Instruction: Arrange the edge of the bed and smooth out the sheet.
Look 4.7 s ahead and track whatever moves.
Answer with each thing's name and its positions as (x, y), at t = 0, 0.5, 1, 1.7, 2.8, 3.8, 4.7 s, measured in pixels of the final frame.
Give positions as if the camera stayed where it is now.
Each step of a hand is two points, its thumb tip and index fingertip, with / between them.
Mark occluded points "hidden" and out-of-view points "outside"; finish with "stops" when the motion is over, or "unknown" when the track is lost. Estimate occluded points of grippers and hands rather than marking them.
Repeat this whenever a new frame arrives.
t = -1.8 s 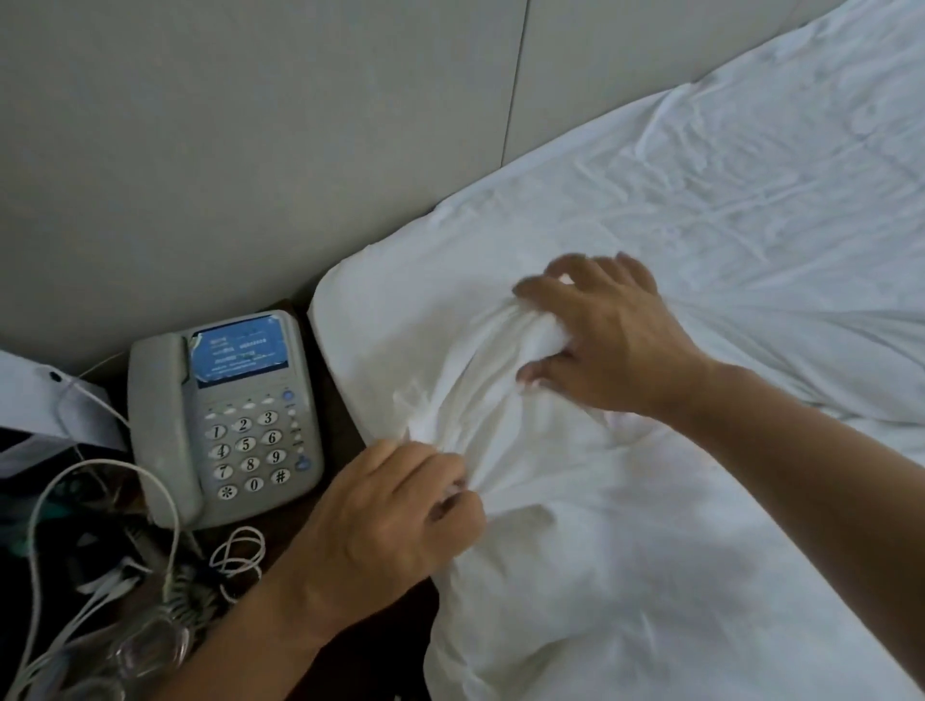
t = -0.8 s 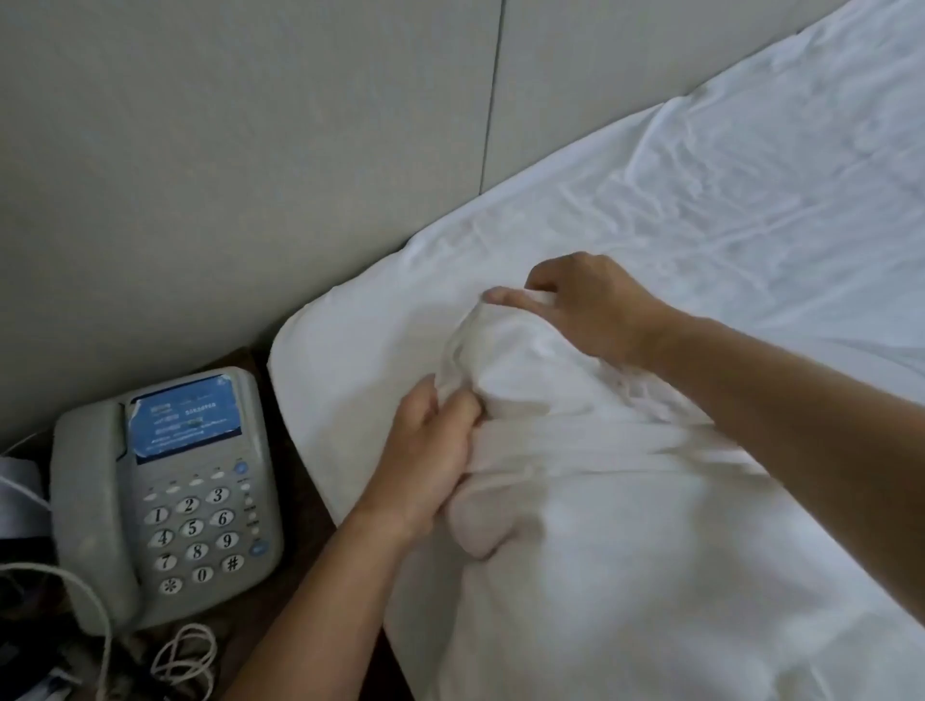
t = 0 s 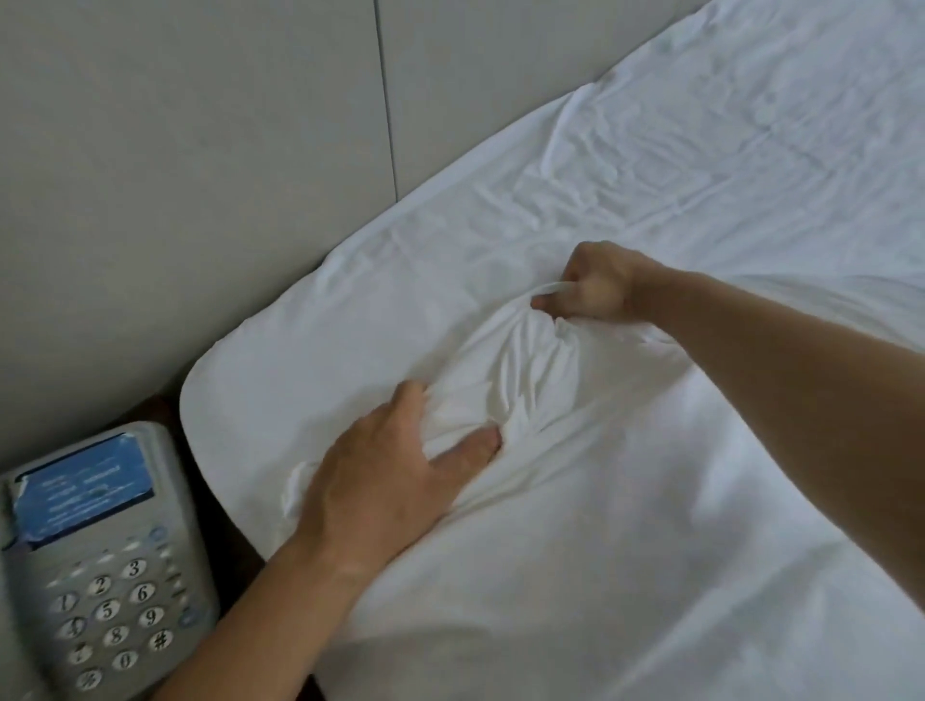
white quilt: (636, 520) outside outside outside outside stops
left hand: (496, 430)/(430, 428) (611, 502)/(609, 417) outside/(680, 681) outside unknown
right hand: (529, 303)/(578, 316) (757, 563)/(763, 482) outside outside unknown

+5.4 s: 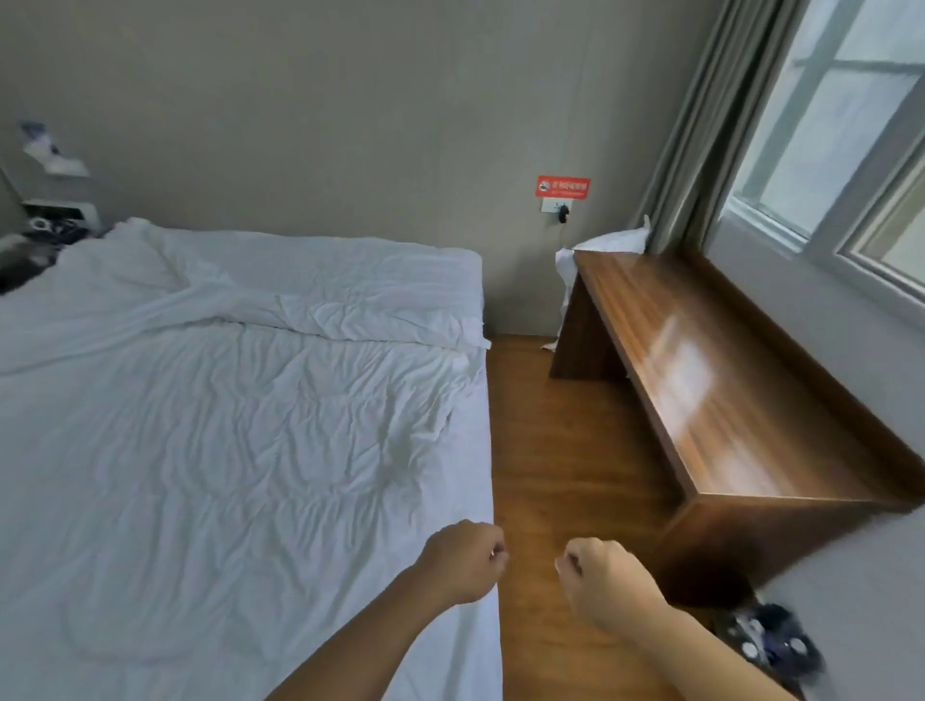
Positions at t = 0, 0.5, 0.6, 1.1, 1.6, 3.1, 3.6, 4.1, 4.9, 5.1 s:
white quilt: (202, 448) (202, 448) (202, 448) (202, 448) (306, 350) (345, 321) (387, 319) (372, 315) (373, 302) (374, 295)
left hand: (504, 548)/(500, 557) (512, 426)/(509, 435) (505, 397)/(502, 406) (447, 325)/(435, 325) (430, 349)/(408, 350) (421, 307)/(399, 308) (472, 296)/(459, 300) (435, 292)/(417, 296) stops
right hand: (559, 556)/(575, 584) (543, 419)/(557, 430) (531, 389)/(542, 397) (481, 341)/(464, 328) (447, 337)/(421, 333) (424, 303)/(402, 291) (421, 282)/(401, 275) (424, 289)/(408, 278) (433, 276)/(420, 265) (426, 265)/(419, 264)

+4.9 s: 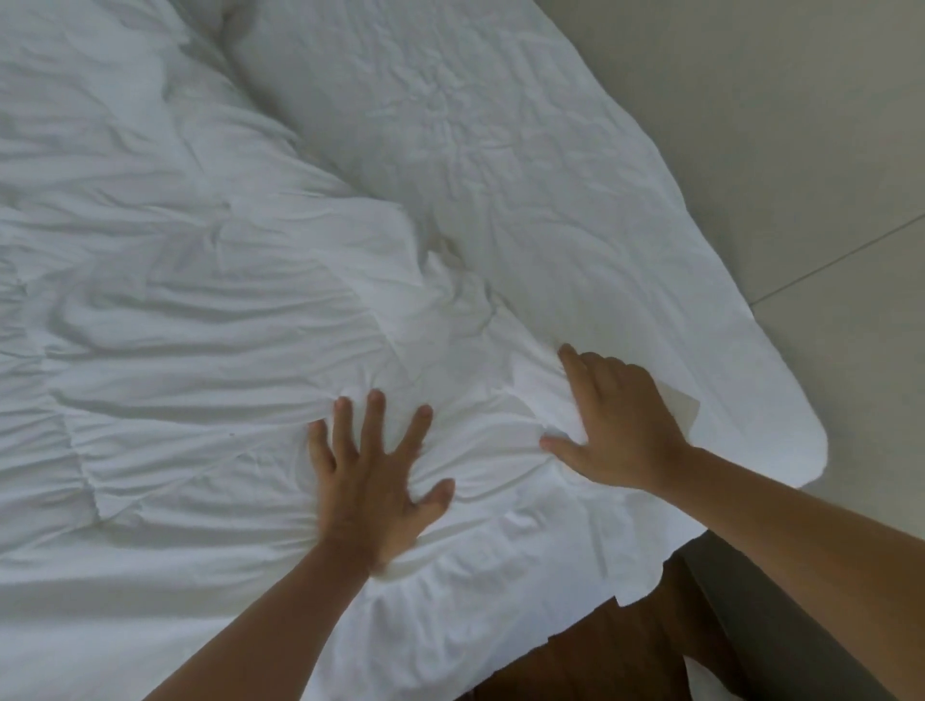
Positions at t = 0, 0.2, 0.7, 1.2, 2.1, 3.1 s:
white quilt: (202, 347) (228, 330) (191, 334) outside outside outside
left hand: (448, 485)/(420, 411) (445, 484)/(419, 413) (390, 383)/(393, 410) (312, 420)/(289, 441) (10, 542)/outside outside
right hand: (548, 423)/(570, 350) (580, 371)/(579, 341) (461, 514)/(472, 508) (396, 518)/(439, 477) (45, 629)/(60, 607) outside

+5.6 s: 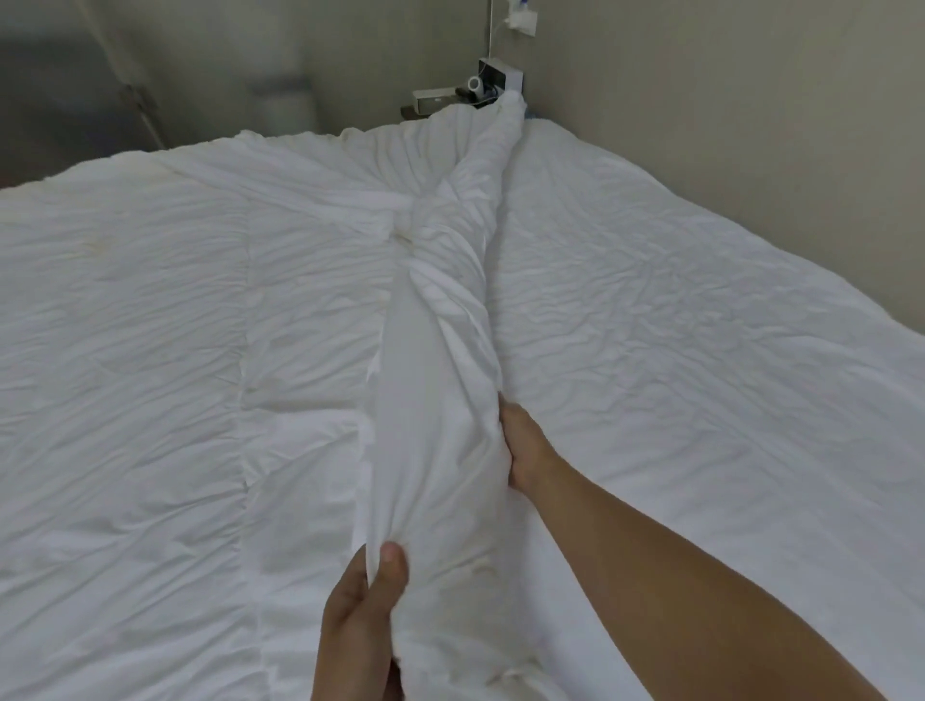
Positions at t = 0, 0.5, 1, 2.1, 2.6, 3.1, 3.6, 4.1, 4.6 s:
white quilt: (238, 361) (242, 369) (245, 377) (225, 360) (158, 430) (215, 541) (220, 536) (140, 566) (156, 637)

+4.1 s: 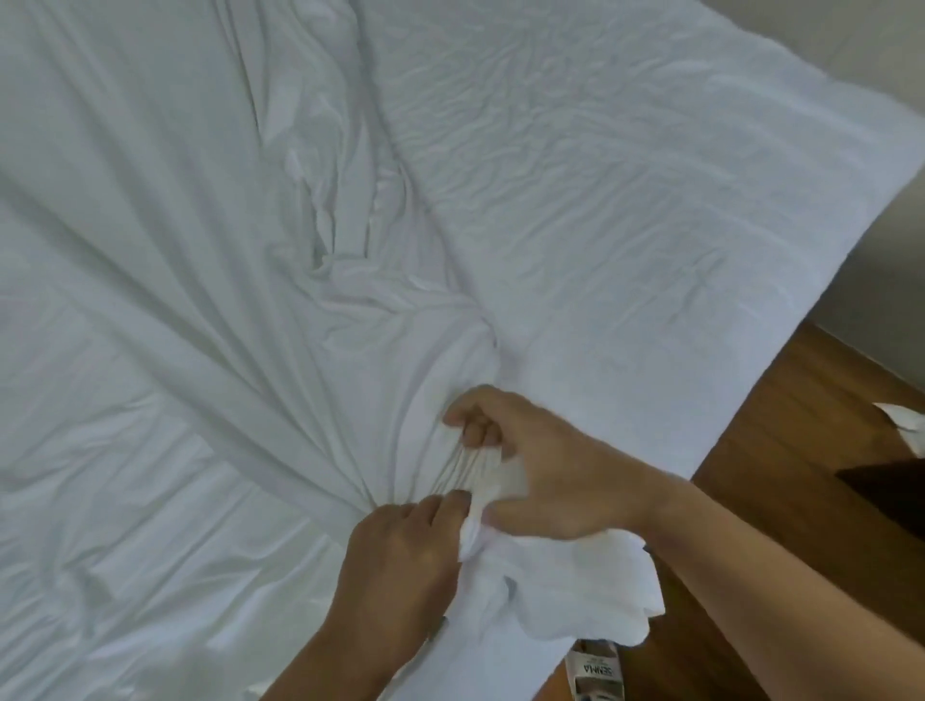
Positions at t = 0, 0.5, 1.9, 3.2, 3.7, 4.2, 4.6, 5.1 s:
white quilt: (202, 318) (250, 350) (311, 380) hidden (171, 256) (195, 329) (251, 328) (276, 351)
left hand: (429, 543)/(453, 535) (513, 574)/(496, 519) (578, 659)/(583, 637) unknown
right hand: (482, 494)/(454, 436) (512, 445)/(512, 419) (598, 480)/(577, 518) unknown

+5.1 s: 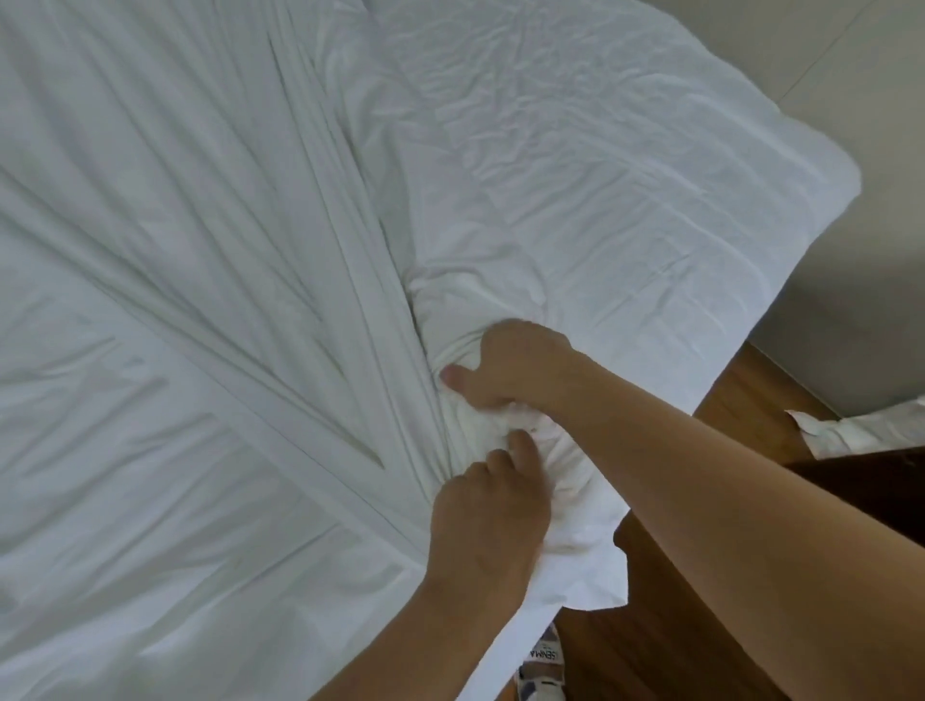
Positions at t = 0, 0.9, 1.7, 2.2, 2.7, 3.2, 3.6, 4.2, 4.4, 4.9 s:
white quilt: (246, 318) (344, 318) (320, 338) (260, 359) (342, 290) (466, 267) (502, 271) (558, 235) (577, 231) (590, 212)
left hand: (515, 558)/(502, 470) (571, 543)/(537, 485) (429, 499)/(375, 503) unknown
right hand: (443, 376)/(501, 370) (589, 356)/(656, 287) (643, 308)/(654, 277) (462, 565)/(464, 522) (631, 301)/(682, 305) (670, 241)/(690, 254) (685, 350)/(721, 287) (774, 269)/(758, 247) (695, 283)/(743, 237) (771, 206)/(783, 191)

